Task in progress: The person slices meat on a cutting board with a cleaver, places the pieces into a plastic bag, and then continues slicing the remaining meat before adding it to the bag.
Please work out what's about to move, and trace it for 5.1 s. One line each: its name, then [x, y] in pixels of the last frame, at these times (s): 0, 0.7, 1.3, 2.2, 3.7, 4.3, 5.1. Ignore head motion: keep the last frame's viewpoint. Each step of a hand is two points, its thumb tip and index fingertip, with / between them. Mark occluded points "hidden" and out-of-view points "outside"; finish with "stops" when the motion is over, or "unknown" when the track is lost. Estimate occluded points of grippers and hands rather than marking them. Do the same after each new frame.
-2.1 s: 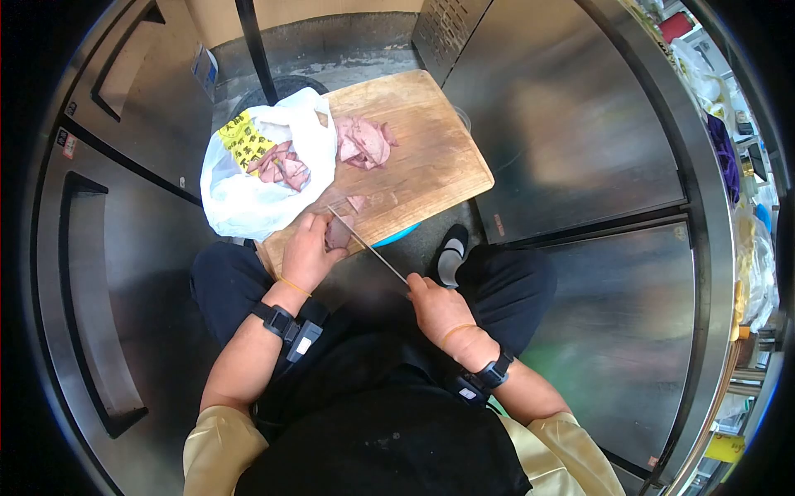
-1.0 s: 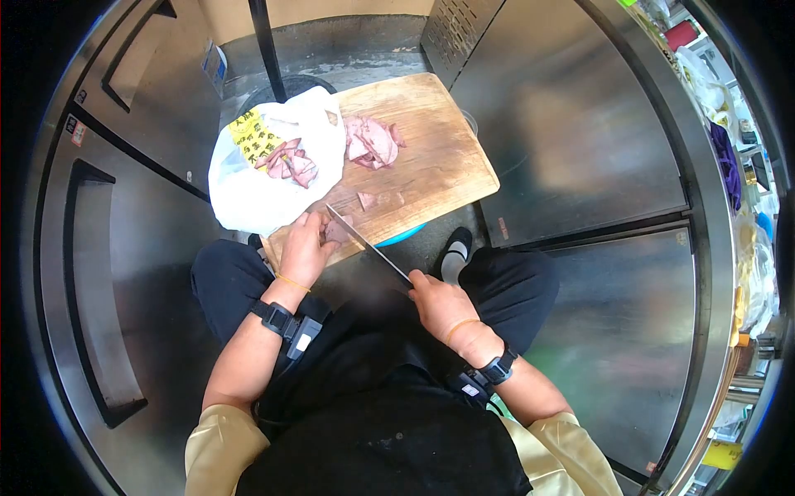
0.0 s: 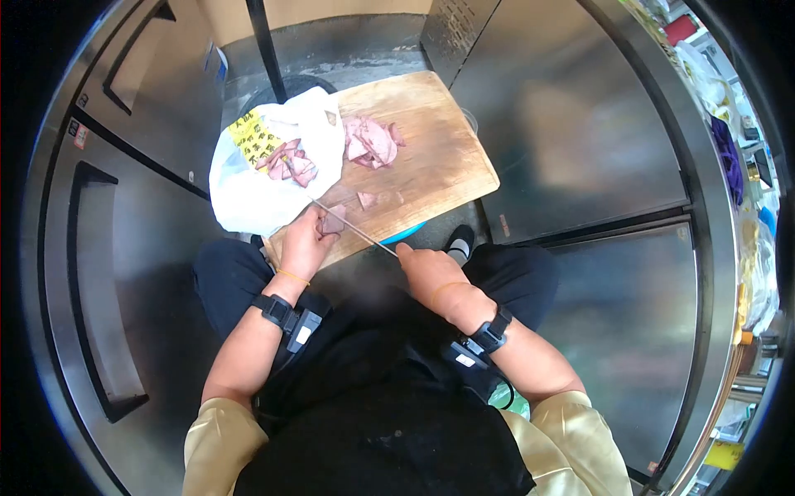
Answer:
cleaver with wooden handle: [359, 232] [373, 227] [367, 250] [361, 257] [436, 172] [460, 169] [455, 164]
pink meat slice: [332, 221] [334, 230] [334, 237] [334, 233] [370, 200] [371, 192] [345, 195]
left hand: [334, 238]/[323, 219] [331, 246]/[332, 223] [333, 246]/[324, 233] [333, 245]/[322, 235] [368, 212]/[369, 187] [368, 202]/[379, 187] [345, 204]/[353, 189]
right hand: [413, 268]/[409, 260] [412, 271]/[415, 263] [407, 299]/[413, 291] [407, 307]/[405, 296] [456, 210]/[440, 198] [472, 207]/[462, 197] [461, 199]/[455, 184]

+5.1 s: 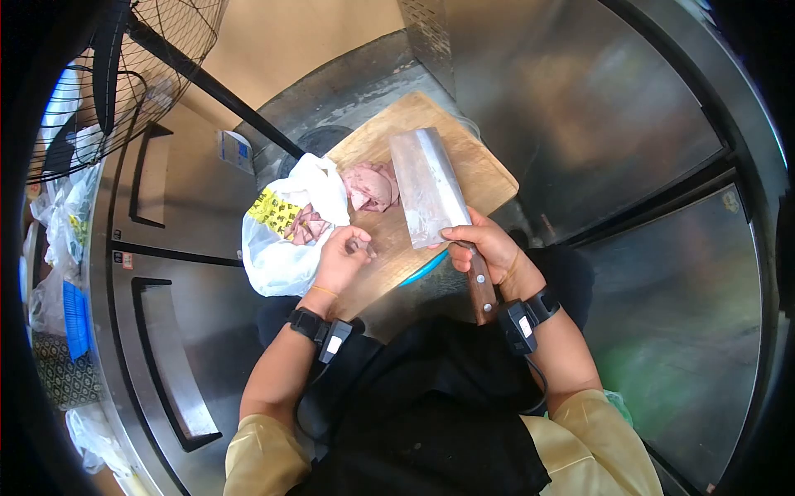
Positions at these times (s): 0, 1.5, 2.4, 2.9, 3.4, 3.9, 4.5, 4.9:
cleaver with wooden handle: [432, 196] [379, 207] [452, 174] [460, 178] [455, 183] [454, 188] [433, 221] [440, 258]
pink meat slice: [359, 246] [309, 221] hidden hidden hidden hidden hidden hidden
pink meat slice: hidden hidden hidden hidden [371, 175] [376, 222] [355, 296] [378, 270]
left hand: [362, 253]/[365, 238] [328, 243]/[311, 217] [369, 194]/[388, 167] [367, 197]/[373, 179] [369, 186]/[371, 172] [365, 238]/[365, 231] [346, 301]/[346, 297] [378, 287]/[370, 268]
right hand: [446, 231]/[441, 214] [403, 245]/[396, 229] [467, 221]/[460, 205] [473, 224]/[466, 210] [463, 226]/[459, 211] [460, 231]/[456, 215] [452, 265]/[448, 248] [465, 302]/[464, 287]

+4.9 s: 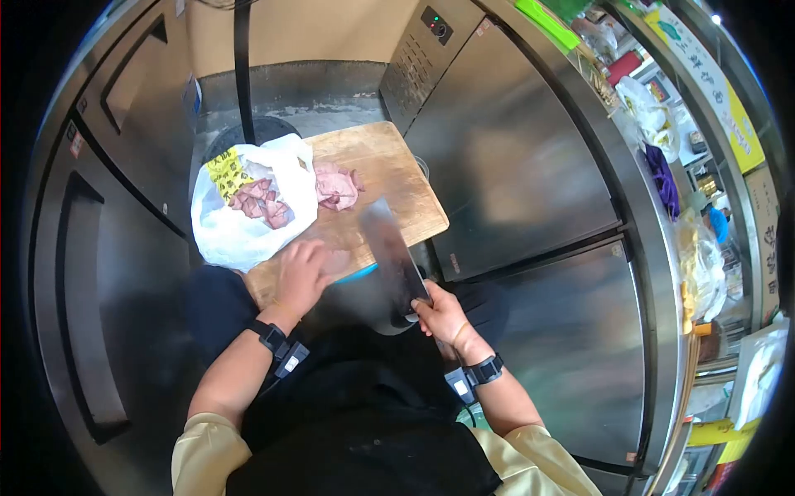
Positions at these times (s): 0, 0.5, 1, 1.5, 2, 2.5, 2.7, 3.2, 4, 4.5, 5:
cleaver with wooden handle: [395, 262] [374, 266] [368, 268] [364, 268] [350, 252] [358, 256] [352, 268] [352, 274] [336, 269] [350, 258] [339, 275]
pink meat slice: [333, 260] [334, 255] [335, 252] [337, 252] [331, 246] [320, 262] [320, 262] [322, 261] [321, 254] [313, 258] [311, 256]
left hand: [326, 278]/[328, 257] [323, 268]/[322, 251] [323, 265]/[326, 247] [325, 266]/[330, 246] [325, 267]/[329, 248] [319, 277]/[315, 253] [318, 278]/[313, 250] [319, 280]/[315, 251] [319, 274]/[313, 252] [307, 271]/[308, 245] [308, 272]/[299, 260]
right hand: [411, 302]/[409, 290] [399, 306]/[404, 303] [399, 307]/[403, 302] [399, 307]/[403, 302] [382, 293]/[383, 285] [382, 299]/[387, 291] [382, 310]/[386, 302] [382, 317]/[387, 309] [375, 311]/[374, 304] [379, 305]/[384, 296] [379, 315]/[379, 306]

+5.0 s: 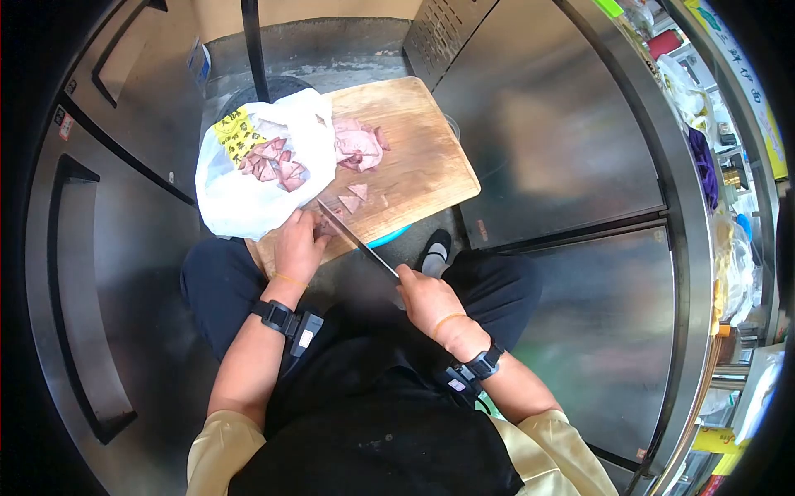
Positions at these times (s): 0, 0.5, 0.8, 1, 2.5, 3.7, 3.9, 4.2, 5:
cleaver with wooden handle: [360, 243] [360, 245] [372, 242] [378, 239] [361, 249] [360, 251] [371, 246] [380, 245] [360, 257]
right hand: [404, 289]/[404, 279] [412, 292]/[404, 279] [413, 285]/[413, 277] [415, 284]/[419, 275] [399, 296]/[405, 287] [399, 297]/[403, 288] [408, 295]/[412, 286] [414, 294]/[419, 288] [400, 300]/[403, 291]

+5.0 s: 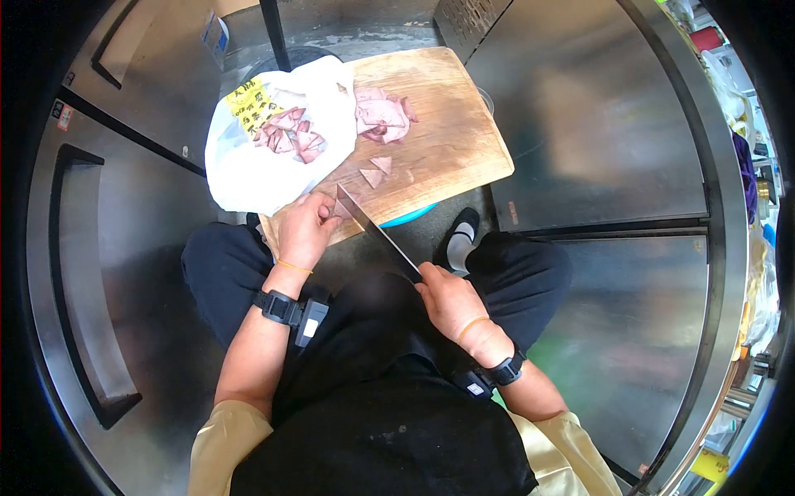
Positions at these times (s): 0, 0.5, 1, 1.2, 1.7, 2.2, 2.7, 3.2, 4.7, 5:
cleaver with wooden handle: [379, 237] [375, 236] [381, 232] [387, 226] [380, 226] [378, 230] [371, 230] [378, 213] [369, 228] [358, 217]
right hand: [420, 286]/[424, 276] [419, 286]/[423, 278] [423, 285]/[425, 276] [426, 279]/[430, 271] [420, 280]/[425, 272] [415, 281]/[419, 272] [417, 285]/[413, 271] [414, 267]/[421, 257] [409, 281]/[413, 270] [401, 270]/[404, 259]

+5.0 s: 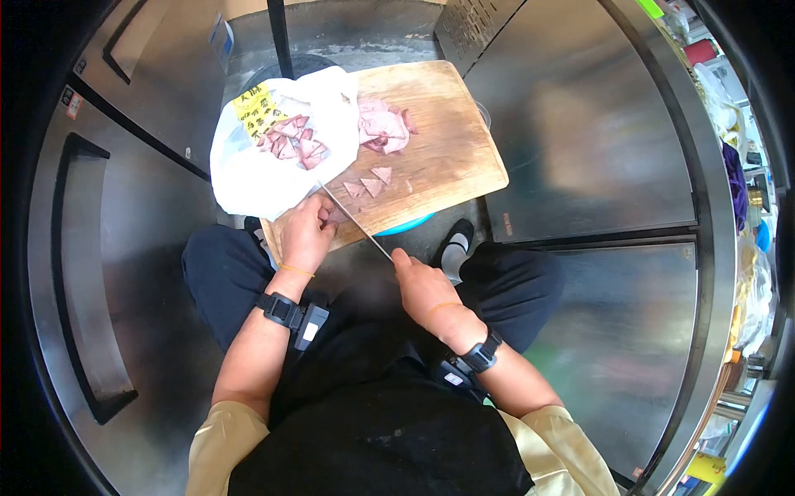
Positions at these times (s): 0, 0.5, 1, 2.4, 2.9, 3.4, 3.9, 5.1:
cleaver with wooden handle: [359, 224] [406, 206] [476, 162] [502, 161] [493, 159] [471, 160] [472, 167] [508, 169]
pink meat slice: [335, 213] [328, 215] [358, 193] [387, 178] [370, 138] hidden hidden hidden
left hand: [331, 225]/[328, 211] [338, 224]/[335, 214] [356, 200]/[356, 186] [386, 187]/[385, 166] [382, 149]/[377, 133] [424, 116]/[432, 120] [378, 103]/[388, 107] [390, 132]/[393, 116]
right hand: [400, 277]/[404, 266] [442, 258]/[443, 243] [484, 198]/[476, 186] [498, 199]/[494, 190] [497, 188]/[487, 186] [489, 197]/[473, 198] [488, 203]/[475, 199] [503, 191]/[496, 182]

